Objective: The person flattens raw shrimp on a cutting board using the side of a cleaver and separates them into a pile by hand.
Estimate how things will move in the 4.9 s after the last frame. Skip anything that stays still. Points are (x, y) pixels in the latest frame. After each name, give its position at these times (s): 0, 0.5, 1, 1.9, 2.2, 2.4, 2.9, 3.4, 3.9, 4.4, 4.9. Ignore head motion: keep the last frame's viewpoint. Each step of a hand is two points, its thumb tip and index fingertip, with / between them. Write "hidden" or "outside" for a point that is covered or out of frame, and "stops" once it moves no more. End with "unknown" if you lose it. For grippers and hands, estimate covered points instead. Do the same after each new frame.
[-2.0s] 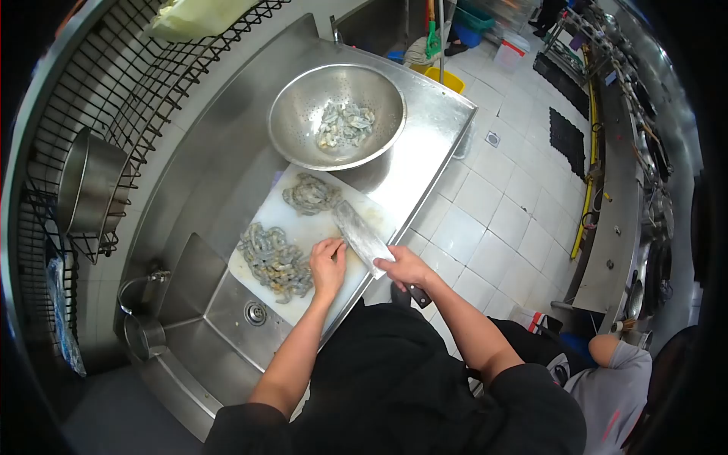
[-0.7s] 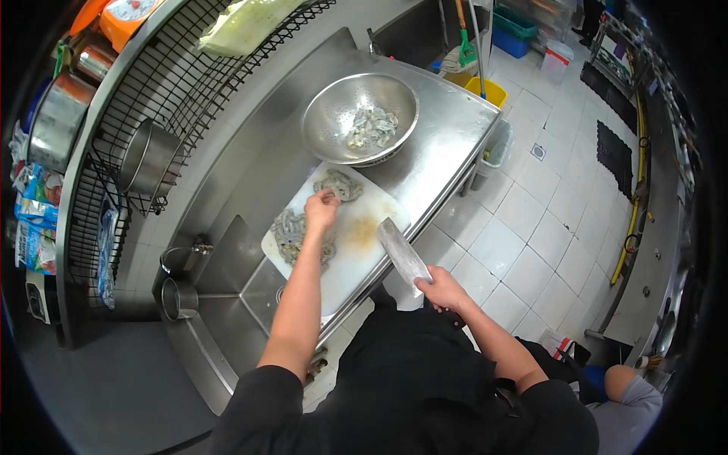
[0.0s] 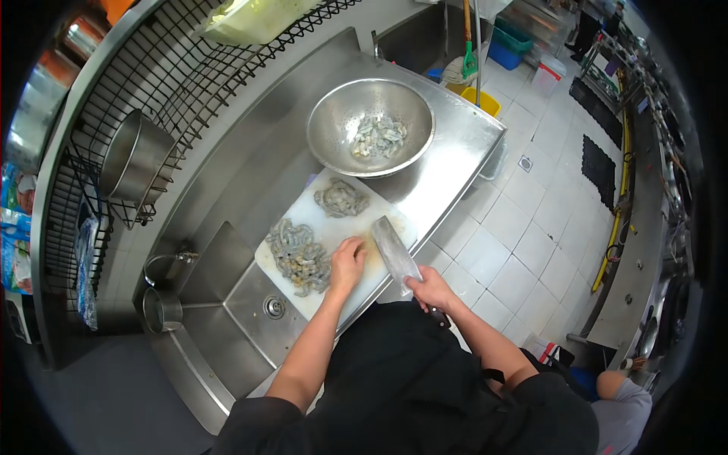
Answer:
steel cleaver: (398, 258) (384, 273) (386, 284) (401, 274) (402, 263) (394, 257) (390, 274) (409, 286) (403, 271) (389, 268) (391, 283)
raw shrimp: hidden hidden hidden (314, 240) (366, 255) (370, 255) (364, 260) (361, 241) (354, 220) stops
raw shrimp: hidden hidden hidden hidden hidden hidden hidden hidden (324, 246) (361, 257) (359, 261)
left hand: (363, 247)/(362, 237) (352, 248)/(351, 245) (350, 252)/(348, 251) (317, 245)/(316, 238) (356, 252)/(353, 248) (371, 254)/(370, 251) (364, 259)/(361, 253) (362, 240)/(350, 233) (329, 249)/(325, 242) (361, 253)/(360, 249) (358, 259)/(355, 255)
right hand: (405, 274)/(408, 276) (389, 287)/(391, 288) (393, 299)/(397, 300) (413, 294)/(417, 295) (409, 279)/(411, 282) (401, 273)/(401, 276) (397, 289)/(399, 291) (423, 306)/(426, 307) (415, 293)/(418, 294) (396, 281)/(397, 283) (404, 299)/(406, 299)

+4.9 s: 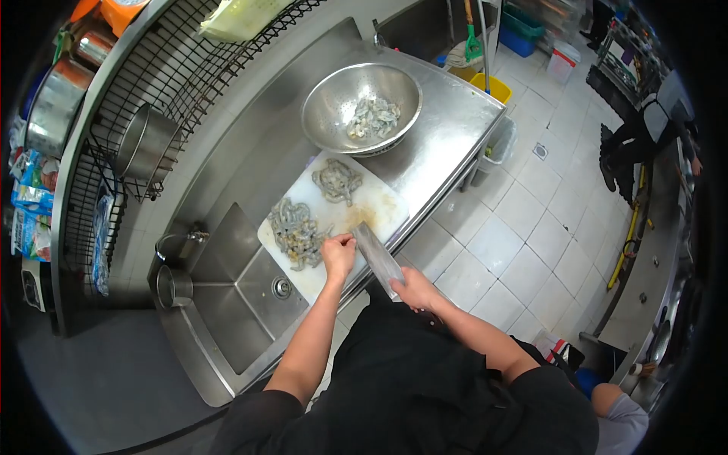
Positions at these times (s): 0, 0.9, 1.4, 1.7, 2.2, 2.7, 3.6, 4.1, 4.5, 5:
steel cleaver: (380, 259) (391, 249) (393, 243) (393, 241) (387, 255) (389, 269) (393, 248) (393, 244) (373, 252) (378, 266)
raw shrimp: hidden (334, 226) (344, 225) (359, 238) (360, 238) (358, 238) hidden hidden hidden hidden
raw shrimp: hidden hidden hidden hidden hidden hidden (325, 225) (352, 227) (349, 233) (349, 236)
left hand: (352, 237)/(349, 233) (330, 231)/(330, 224) (343, 226)/(344, 222) (357, 237)/(357, 233) (359, 233)/(358, 230) (356, 236)/(354, 232) (324, 233)/(325, 226) (354, 230)/(354, 220) (348, 228)/(347, 223) (347, 235)/(344, 233)
right hand: (391, 276)/(396, 277) (401, 269)/(408, 272) (401, 264)/(407, 267) (400, 258)/(403, 263) (394, 272)/(399, 275) (403, 287)/(408, 288) (404, 268)/(411, 272) (400, 263)/(406, 267) (381, 267)/(384, 270) (390, 282)/(395, 285)

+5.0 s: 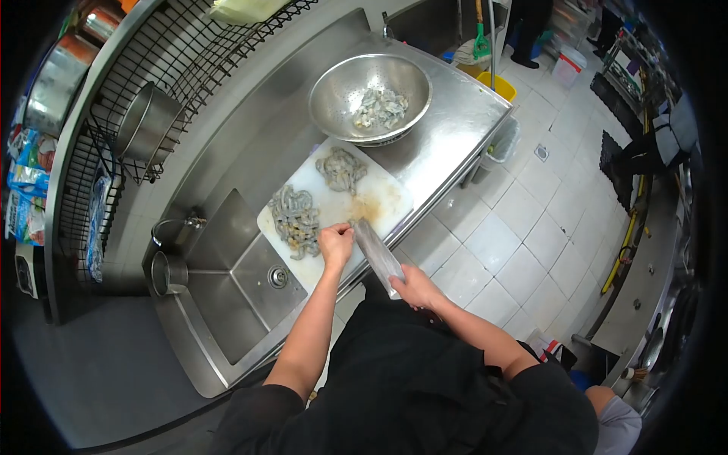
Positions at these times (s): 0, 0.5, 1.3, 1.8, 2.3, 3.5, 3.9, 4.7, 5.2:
steel cleaver: (380, 257) (395, 250) (390, 238) (383, 250) (384, 264) (390, 236) (386, 226) (388, 255) (408, 247)
raw shrimp: (350, 226) (344, 188) hidden hidden hidden hidden hidden hidden hidden
raw shrimp: hidden (339, 241) (357, 229) (357, 234) (356, 238) hidden hidden hidden hidden
raw shrimp: hidden hidden hidden hidden hidden (336, 213) (362, 221) (362, 231) (362, 210)
left hand: (349, 225)/(346, 223) (341, 177)/(341, 180) (353, 225)/(351, 223) (357, 229)/(354, 226) (355, 238)/(352, 235) (330, 211)/(332, 206) (359, 218)/(359, 215) (362, 230)/(359, 223) (358, 201)/(352, 198)
right hand: (392, 274)/(397, 277) (406, 269)/(412, 271) (400, 258)/(403, 261) (390, 269)/(394, 271) (396, 287)/(404, 287) (401, 258)/(407, 260) (394, 244)/(397, 249) (401, 276)/(405, 278) (421, 270)/(424, 272)

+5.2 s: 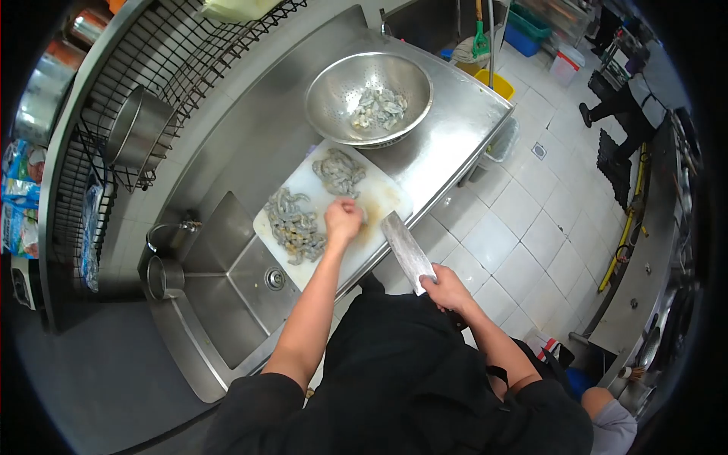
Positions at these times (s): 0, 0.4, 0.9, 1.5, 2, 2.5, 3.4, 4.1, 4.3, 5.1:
steel cleaver: (408, 251) (397, 242) (380, 231) (378, 245) (397, 258) (390, 244) (372, 243) (396, 252) (391, 251) (388, 241)
raw shrimp: hidden (304, 213) (354, 224) (352, 231) (353, 208) hidden hidden hidden hidden hidden
raw shrimp: hidden hidden hidden hidden hidden (314, 214) (349, 236) (342, 196) hidden hidden
raw shrimp: hidden hidden hidden hidden hidden hidden hidden hidden (295, 187) (354, 227)
left hand: (357, 205)/(350, 201) (308, 220)/(307, 214) (354, 222)/(354, 217) (354, 228)/(350, 221) (349, 205)/(343, 200) (317, 222)/(315, 215) (349, 234)/(347, 230) (341, 189)/(339, 187) (302, 186)/(300, 178) (352, 226)/(354, 222)
right hand: (421, 275)/(424, 276) (409, 265)/(415, 269) (388, 251)/(389, 254) (386, 264)/(389, 266) (410, 280)/(412, 279) (400, 267)/(403, 270) (382, 263)/(386, 266) (410, 276)/(413, 278) (405, 272)/(409, 275) (395, 262)/(397, 266)

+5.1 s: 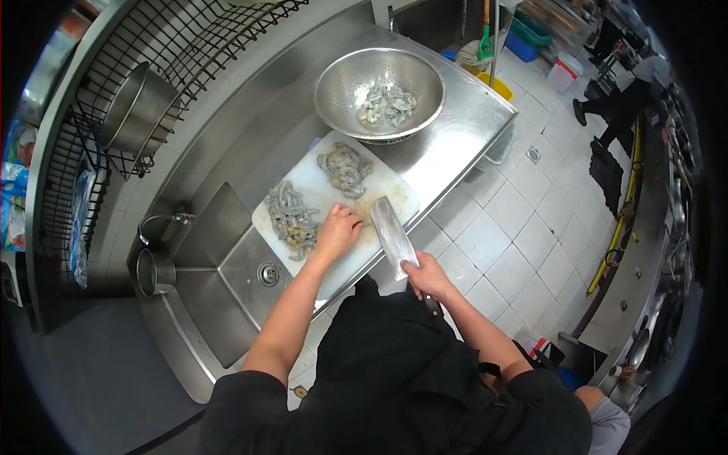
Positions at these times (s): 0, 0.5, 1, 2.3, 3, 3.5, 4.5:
steel cleaver: (395, 238) (388, 246) (393, 260) (395, 235) (379, 240) (398, 268) (363, 202)
left hand: (359, 222)/(360, 218) (363, 225)/(362, 222) (364, 227)/(360, 224) (359, 223)/(356, 216) (356, 229)/(353, 224) (359, 228)/(348, 219) (354, 159)/(337, 149)
right hand: (402, 259)/(403, 264) (397, 268)/(397, 270) (407, 281)/(409, 283) (403, 257)/(403, 260) (387, 260)/(390, 264) (414, 287)/(415, 288) (361, 210)/(371, 212)

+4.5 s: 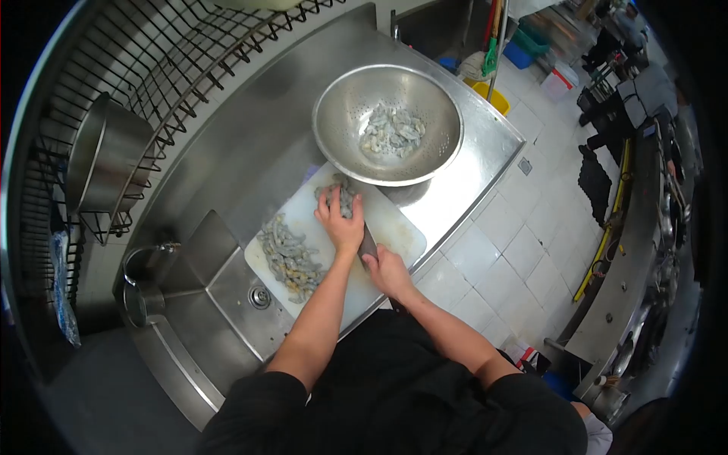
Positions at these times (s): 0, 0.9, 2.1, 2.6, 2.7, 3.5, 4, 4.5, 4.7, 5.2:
steel cleaver: (366, 242) (397, 252) (386, 227) (429, 215) (427, 233) (410, 270) (405, 270) (399, 281) (398, 290) (421, 295)
pile of raw shrimp: (340, 197) (335, 184) (350, 172) (391, 130) stops
raw shrimp: hidden hidden hidden hidden hidden (356, 258) (372, 268) (369, 269) (369, 268) (369, 248)
left hand: (358, 196)/(338, 183) (326, 164)/(322, 161) (362, 188)/(348, 156) (322, 135)/(317, 121) (288, 179)/(283, 172) (349, 256)/(345, 249) (371, 261)/(369, 256) (368, 266)/(367, 258) (366, 265)/(362, 257) (363, 239)/(353, 233)
right hand: (365, 252)/(375, 253) (407, 278)/(416, 281) (385, 242)/(394, 241) (433, 252)/(441, 253) (434, 270)/(441, 270) (419, 294)/(420, 294) (412, 292)/(411, 291) (412, 301)/(407, 298) (412, 312)/(412, 309) (434, 319)/(431, 316)

